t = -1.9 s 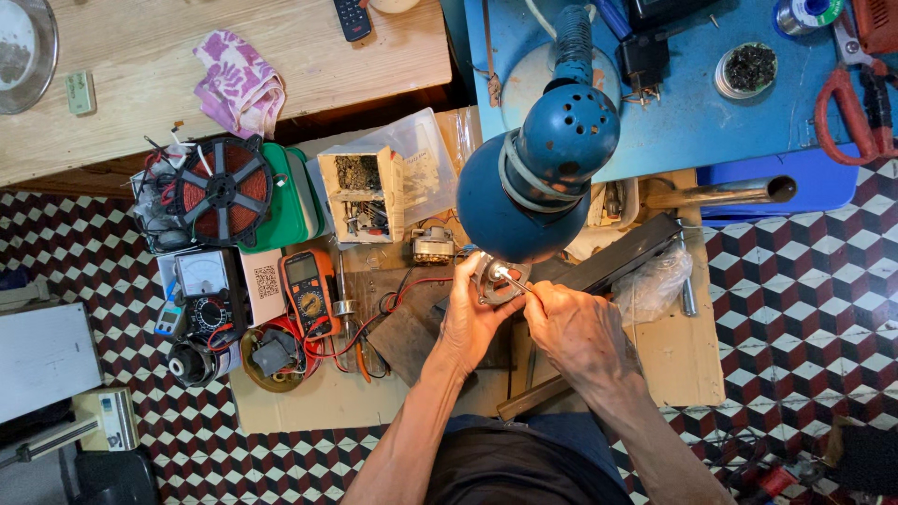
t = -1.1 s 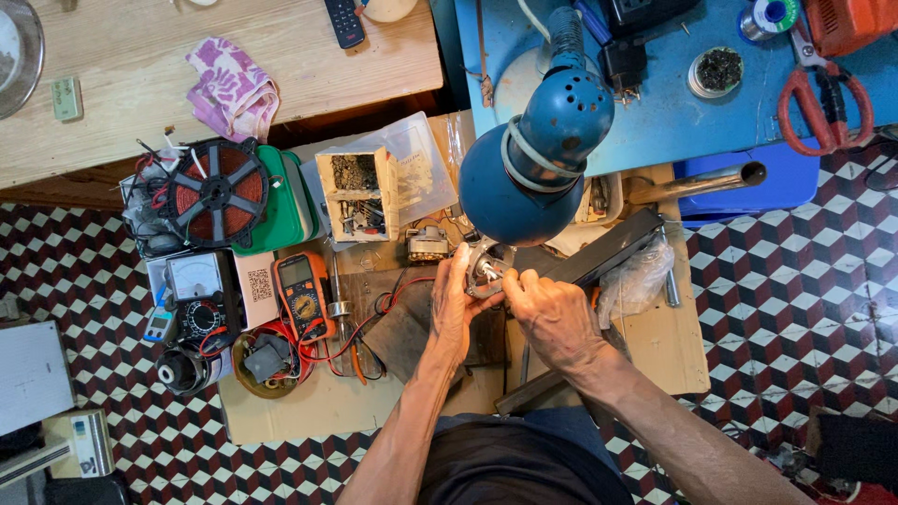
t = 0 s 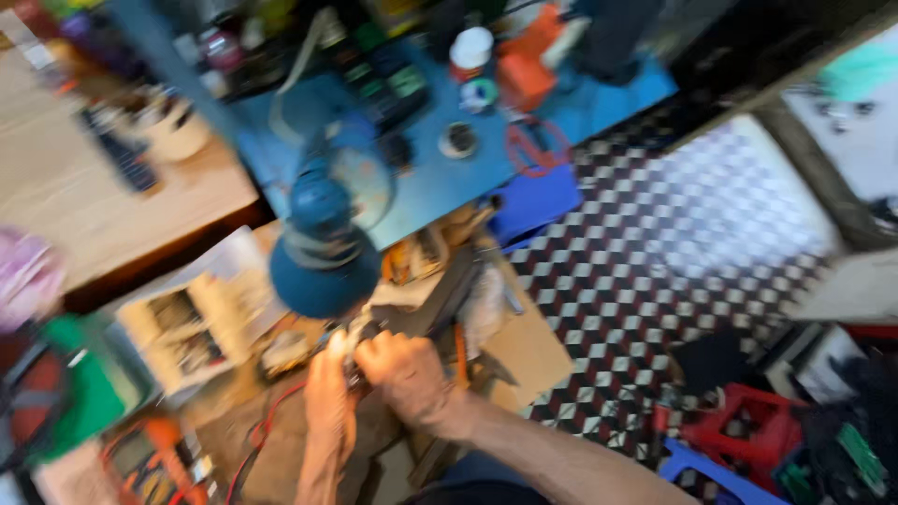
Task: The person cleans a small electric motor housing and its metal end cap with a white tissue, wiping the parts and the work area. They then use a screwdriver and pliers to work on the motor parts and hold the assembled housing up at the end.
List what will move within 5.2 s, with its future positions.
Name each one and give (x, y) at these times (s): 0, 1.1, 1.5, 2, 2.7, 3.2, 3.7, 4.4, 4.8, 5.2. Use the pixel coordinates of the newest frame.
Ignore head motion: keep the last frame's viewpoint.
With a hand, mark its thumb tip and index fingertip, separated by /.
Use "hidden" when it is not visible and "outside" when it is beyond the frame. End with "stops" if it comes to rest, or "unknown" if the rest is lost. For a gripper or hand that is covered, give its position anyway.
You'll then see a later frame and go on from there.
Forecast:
round metal motor end cap: (359, 341) (369, 346) (359, 339) (363, 349) (356, 362) (343, 359) (324, 372) (281, 475) (264, 470) (278, 480)
metal tweezers: hidden hidden hidden hidden hidden (369, 367) (404, 381) (382, 394) (404, 414) (409, 420)
tiny white tissue wad: hidden hidden hidden hidden hidden (356, 361) (370, 364) (364, 391) (353, 389) (353, 389)
left hand: (333, 339)/(349, 339) (351, 331)/(364, 335) (342, 324)/(360, 332) (345, 327)/(351, 338) (334, 348)/(343, 363) (302, 353)/(333, 353) (280, 375)/(325, 362) (243, 481)/(272, 485) (275, 466)/(236, 477) (297, 484)/(272, 497)
right hand: (374, 371)/(374, 363) (387, 370)/(393, 369) (381, 375)/(382, 353) (372, 363)/(379, 362) (364, 379)/(372, 373) (374, 365)/(368, 380) (386, 366)/(380, 380) (382, 408)/(371, 388) (401, 425)/(396, 409) (410, 436)/(409, 434)

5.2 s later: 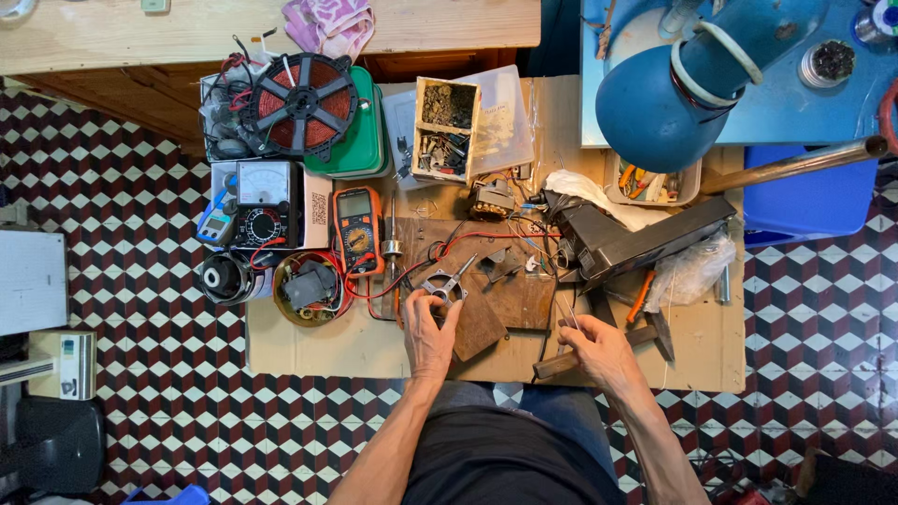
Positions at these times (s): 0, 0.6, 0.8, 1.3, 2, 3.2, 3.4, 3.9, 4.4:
metal tweezers: (570, 318) (623, 307) (640, 285) (632, 222) (631, 233) hidden hidden (641, 257) hidden
large white tissue: (600, 201) (600, 201) (635, 213) (575, 247) (589, 254) (614, 232) (699, 206) (697, 187) (710, 169)
torn strip of white tissue: hidden hidden hidden hidden hidden (529, 203) (558, 228) (585, 246) (578, 274)
left hand: (459, 304)/(436, 300) (571, 187)/(594, 157) (585, 170)/(595, 157) (585, 277)/(581, 269) (588, 231)/(587, 251) (539, 222)/(548, 226) (565, 247)/(569, 249) (578, 271)/(583, 268) (564, 295)/(566, 299)
right hand: (566, 331)/(560, 330) (626, 324)/(615, 313) (640, 302)/(629, 292) (622, 207)/(601, 212) (606, 251)/(599, 238) (641, 192)/(632, 187) (640, 192)/(636, 185) (636, 236)/(612, 251) (670, 192)/(674, 173)

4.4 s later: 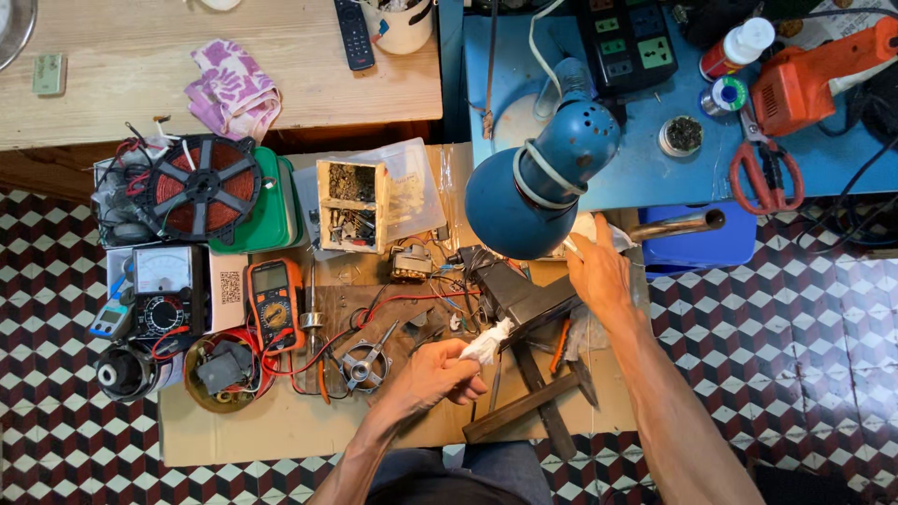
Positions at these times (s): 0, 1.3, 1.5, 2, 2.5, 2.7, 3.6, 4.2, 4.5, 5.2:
round metal motor end cap: (363, 368) (363, 368) (363, 368) (363, 368) (363, 368) (363, 368) (363, 368) (362, 368) (374, 360) (395, 365)
metal tweezers: hidden (515, 353) (484, 403) (493, 410) (472, 388) (470, 390) (463, 395) (465, 413) (444, 421) (408, 407)
large white tissue: (596, 234) (553, 271) stops
torn strip of white tissue: (487, 342) (486, 359) (464, 381) (462, 372) (461, 375) (454, 374) (450, 373) (451, 396) (428, 406) (392, 394)
left hand: (474, 365)/(479, 367) (466, 375)/(476, 371) (455, 369)/(468, 360) (438, 363)/(457, 350) (437, 366)/(451, 353) (435, 365)/(447, 354) (429, 371)/(449, 354) (358, 406)/(323, 375) (386, 393)/(339, 347) (346, 366)/(387, 363)
right hand: (569, 253)/(571, 234) (485, 365)/(486, 364) (472, 399)/(465, 378) (501, 407)/(500, 372) (478, 409)/(479, 382) (478, 413)/(475, 387) (465, 416)/(464, 389) (469, 423)/(467, 413) (447, 431)/(446, 420) (421, 426)/(420, 411)

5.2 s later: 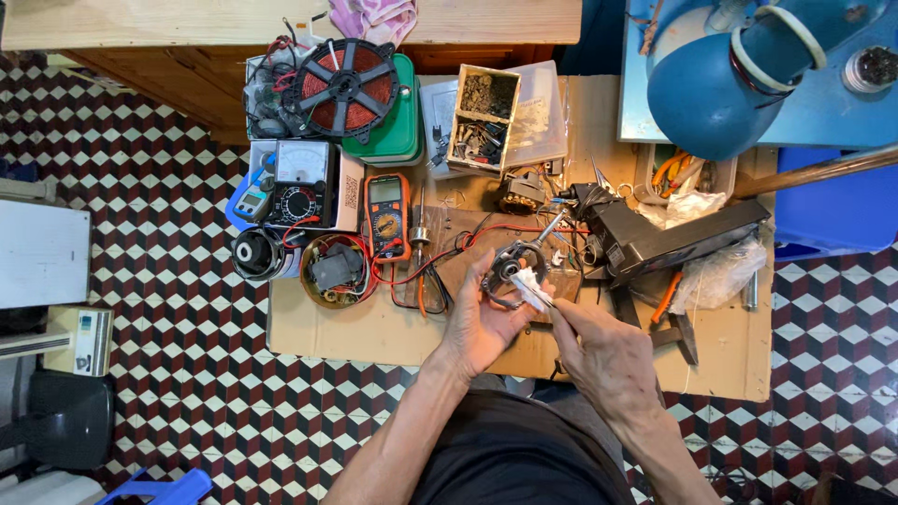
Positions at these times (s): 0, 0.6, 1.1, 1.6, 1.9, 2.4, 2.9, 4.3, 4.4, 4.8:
round metal motor end cap: (514, 275) (536, 286) (537, 291) (545, 288) (544, 290) (551, 289) (549, 291) (550, 292) (547, 295) (553, 301)
metal tweezers: (544, 300) (551, 303) (566, 328) hidden hidden hidden hidden hidden hidden hidden
torn strip of white tissue: (529, 286) (541, 291) (538, 307) (542, 300) (544, 298) (559, 290) (561, 288) (561, 282) hidden hidden
left hand: (485, 255)/(520, 262) (514, 268)/(535, 269) (523, 274)/(544, 276) (533, 271)/(545, 279) (533, 273)/(548, 281) (538, 275)/(560, 285) (540, 275)/(549, 282) (545, 273)/(552, 282) (547, 276)/(553, 285) (549, 284)/(562, 288)
right hand: (557, 320)/(556, 306) (554, 316)/(565, 316) (559, 309)/(550, 319) (566, 318)/(561, 294) (551, 300)/(548, 317) (556, 299)/(548, 309) (568, 328)/(565, 302) (559, 313)/(565, 301) (557, 306)/(565, 309) (563, 302)/(563, 323)

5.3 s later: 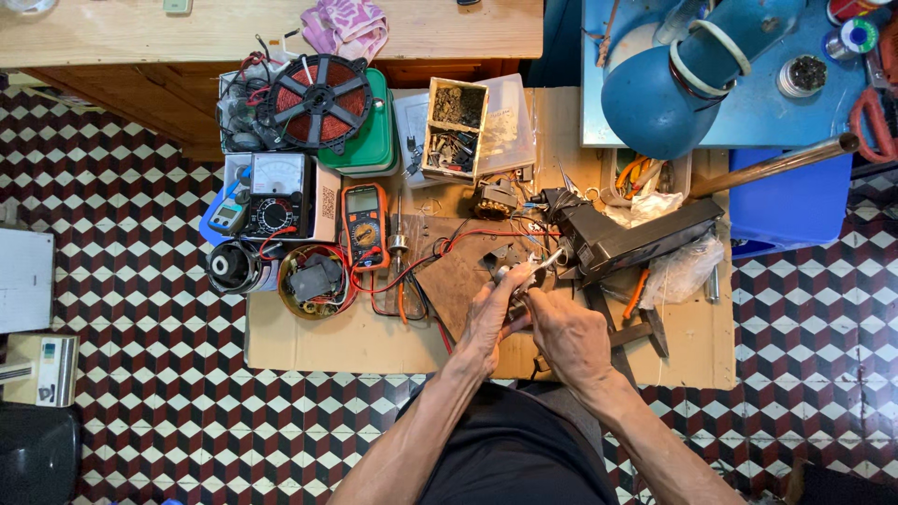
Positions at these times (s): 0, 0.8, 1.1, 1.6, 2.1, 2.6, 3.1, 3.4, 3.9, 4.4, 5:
round metal motor end cap: (519, 289) (508, 296) (512, 295) (507, 290) (513, 295) (477, 261) (457, 288) (459, 288) (451, 286) stops
metal tweezers: hidden hidden hidden hidden hidden (512, 321) (538, 321) (543, 317) (576, 291) (585, 249) (588, 219)
torn strip of white tissue: hidden hidden hidden hidden hidden (507, 310) (527, 302) (534, 298) (573, 253) (585, 207) (548, 185)
left hand: (518, 273)/(518, 284) (514, 282)/(512, 291) (511, 285)/(516, 293) (512, 277)/(510, 287) (504, 281)/(513, 290) (449, 263)/(472, 270) (460, 292)/(446, 287) (465, 300)/(450, 282) (551, 252)/(562, 247) (569, 207)/(575, 207) (539, 189)/(541, 188)
right hand: (532, 308)/(538, 303) (516, 317)/(514, 305) (524, 309)/(519, 320) (516, 305)/(516, 300) (523, 310)/(514, 318) (516, 324)/(503, 330) (530, 323)/(533, 316) (535, 319)/(533, 313) (579, 267)/(559, 263) (587, 222)/(568, 220) (588, 223)/(566, 236)

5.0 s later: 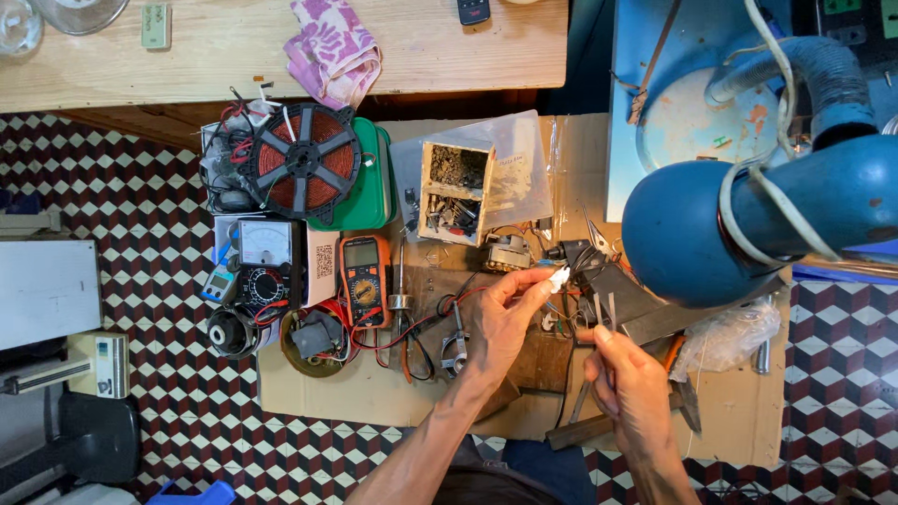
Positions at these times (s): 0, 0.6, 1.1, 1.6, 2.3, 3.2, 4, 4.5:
metal tweezers: (606, 320) (578, 317) (586, 330) (578, 338) (567, 369) (547, 380) (648, 381) (682, 358)
torn strip of white tissue: (558, 279) (545, 329) (550, 349) (541, 349) (518, 380) (507, 385) (598, 399) (640, 389)
left hand: (547, 287)/(551, 278) (534, 318)/(541, 314) (537, 335)/(547, 333) (521, 343)/(527, 329) (511, 382)/(519, 351) (509, 392)/(501, 378) (541, 256)/(463, 248) (533, 244)/(476, 248)
right hand: (605, 330)/(579, 334) (557, 336)/(554, 330) (564, 352)/(561, 349) (548, 362)/(552, 344) (536, 385)/(534, 374) (520, 397)/(519, 385) (615, 388)/(601, 387) (655, 372)/(638, 371)

